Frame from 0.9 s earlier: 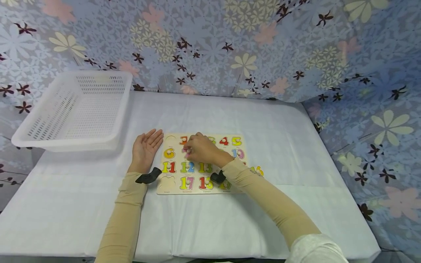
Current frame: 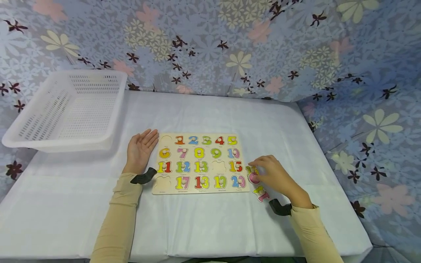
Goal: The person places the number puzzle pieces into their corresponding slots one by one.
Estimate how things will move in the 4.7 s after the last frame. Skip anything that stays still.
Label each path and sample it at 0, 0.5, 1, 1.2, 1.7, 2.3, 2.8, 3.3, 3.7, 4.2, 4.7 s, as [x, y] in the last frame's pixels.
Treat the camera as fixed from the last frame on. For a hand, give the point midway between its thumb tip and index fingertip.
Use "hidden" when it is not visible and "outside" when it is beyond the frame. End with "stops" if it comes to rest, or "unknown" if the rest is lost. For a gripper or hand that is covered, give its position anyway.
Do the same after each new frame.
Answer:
pink number 0 puzzle piece: [254, 178] [254, 178] [259, 172] [239, 159] [169, 137] stops
yellow-green number 16 puzzle piece: [251, 169] [251, 169] [251, 169] [251, 169] [251, 169] [251, 169] [251, 169] [251, 169] [255, 169] [219, 166] [218, 167]
right hand: [254, 172] [256, 179] [258, 171] [241, 160] [174, 139] [172, 138] [203, 142] [258, 163] [259, 168] [225, 166] [223, 167]

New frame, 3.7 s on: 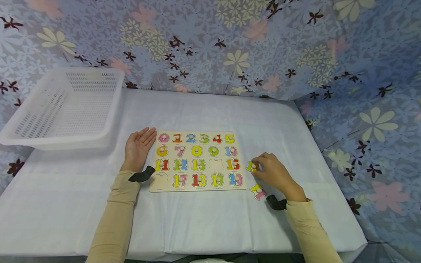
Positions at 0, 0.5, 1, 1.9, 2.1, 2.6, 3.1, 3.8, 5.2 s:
yellow-green number 16 puzzle piece: [252, 167] [216, 164] [216, 165] [200, 163] [168, 177] [158, 180] stops
yellow-pink number 14 puzzle piece: [258, 192] [258, 192] [258, 192] [258, 192] [258, 192] [258, 192] [258, 192] [258, 191] [229, 166]
right hand: [256, 166] [222, 164] [220, 165] [204, 166] [175, 175] [164, 180] [187, 176] [259, 190] [237, 170]

